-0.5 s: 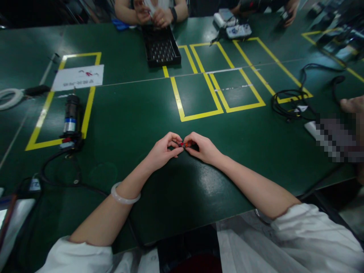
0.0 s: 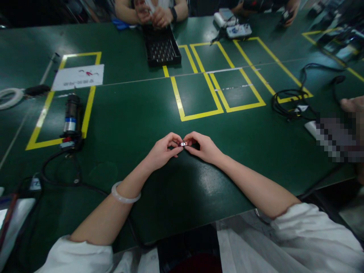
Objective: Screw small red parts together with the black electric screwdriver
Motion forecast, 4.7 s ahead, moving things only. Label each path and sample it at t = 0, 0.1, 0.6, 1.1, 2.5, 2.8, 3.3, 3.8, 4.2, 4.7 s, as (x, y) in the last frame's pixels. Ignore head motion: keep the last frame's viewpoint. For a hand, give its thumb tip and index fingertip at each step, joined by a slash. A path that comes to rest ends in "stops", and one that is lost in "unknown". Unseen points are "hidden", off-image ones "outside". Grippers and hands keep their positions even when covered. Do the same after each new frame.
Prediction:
black electric screwdriver: (72, 121) (72, 121) (72, 121) (72, 121) (72, 121) (72, 121) (108, 122) (142, 123) (167, 123) (176, 125)
left hand: (185, 149)/(182, 144) (185, 149)/(182, 144) (184, 149)/(182, 144) (185, 149)/(182, 144) (182, 144)/(182, 144) (158, 132)/(159, 127) unknown

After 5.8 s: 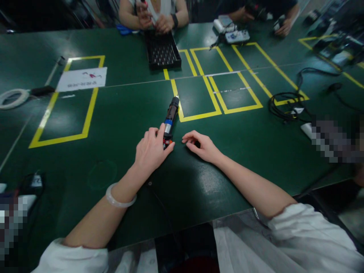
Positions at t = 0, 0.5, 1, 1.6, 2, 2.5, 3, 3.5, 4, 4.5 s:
black electric screwdriver: (169, 122) (101, 120) (76, 119) stops
small red and silver part: (169, 142) (101, 138) (83, 136) (141, 143) (182, 148) (182, 144) stops
left hand: (172, 143)/(164, 125) (112, 136)/(95, 126) (91, 135)/(71, 130) unknown
right hand: (187, 145)/(182, 141) (186, 145)/(182, 145) (185, 146)/(182, 146) (185, 146)/(182, 147) (182, 153)/(180, 146) (183, 148)/(183, 144) (184, 145)/(183, 144) (184, 149)/(183, 144) stops

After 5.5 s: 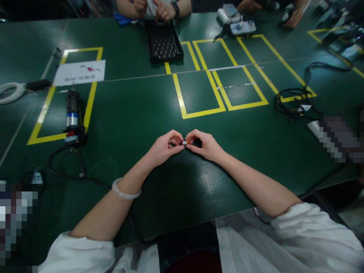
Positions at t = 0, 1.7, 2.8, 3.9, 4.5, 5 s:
black electric screwdriver: (73, 116) (81, 116) (182, 120) (178, 119) (103, 115) (68, 117)
small red and silver part: (185, 143) (185, 141) (187, 138) (172, 139) (103, 134) (75, 132)
left hand: (185, 148)/(183, 142) (102, 136)/(84, 129) (186, 148)/(179, 125) (175, 140)/(168, 121) (114, 133)/(96, 122) (86, 133)/(68, 130)

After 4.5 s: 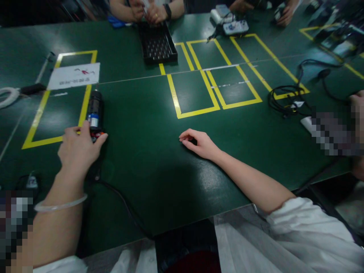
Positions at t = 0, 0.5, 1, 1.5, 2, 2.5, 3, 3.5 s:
black electric screwdriver: (95, 116) (59, 120) stops
small red and silver part: (97, 136) (69, 135) (86, 127) (179, 142) stops
left hand: (108, 134)/(90, 124) (80, 135)/(62, 133) (90, 126)/(85, 123) (181, 141)/(185, 132) (177, 137)/(179, 141) (181, 146)/(179, 141) (181, 145)/(179, 141) (180, 147)/(177, 140)

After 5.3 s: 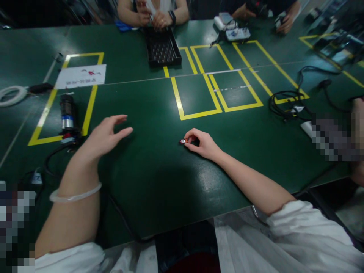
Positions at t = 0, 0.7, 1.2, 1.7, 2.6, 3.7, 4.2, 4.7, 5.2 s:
black electric screwdriver: (68, 120) (73, 119) (147, 117) (183, 119) (185, 119) (82, 118) (65, 116) stops
small red and silver part: (183, 141) (182, 141) (184, 138) (187, 136) (185, 136) (86, 133) (73, 131) (71, 125) (180, 145)
left hand: (131, 130)/(125, 118) (94, 136)/(77, 133) (158, 140)/(147, 123) (184, 144)/(179, 123) (189, 137)/(179, 124) (96, 134)/(77, 123) (88, 135)/(69, 124) (85, 126)/(78, 125) (182, 144)/(184, 130)
right hand: (186, 145)/(185, 141) (186, 145)/(185, 141) (188, 142)/(187, 138) (190, 139)/(189, 138) (189, 135)/(187, 132) (190, 136)/(188, 139) (189, 136)/(188, 140) (188, 137)/(187, 141) (184, 150)/(180, 143)

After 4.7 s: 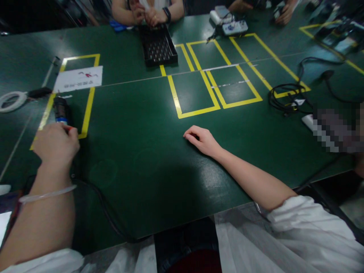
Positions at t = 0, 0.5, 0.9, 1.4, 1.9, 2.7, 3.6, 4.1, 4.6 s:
small red and silver part: (68, 128) (178, 144) stops
left hand: (82, 128)/(75, 128) (178, 142)/(181, 129) (176, 138)/(180, 137) (180, 142)/(180, 144) (180, 145)/(179, 144) stops
right hand: (185, 135)/(185, 139) (181, 148)/(177, 142) (180, 148)/(179, 145) (181, 146)/(180, 143) (181, 146)/(180, 141) (180, 146)/(181, 143) (183, 146)/(182, 144) stops

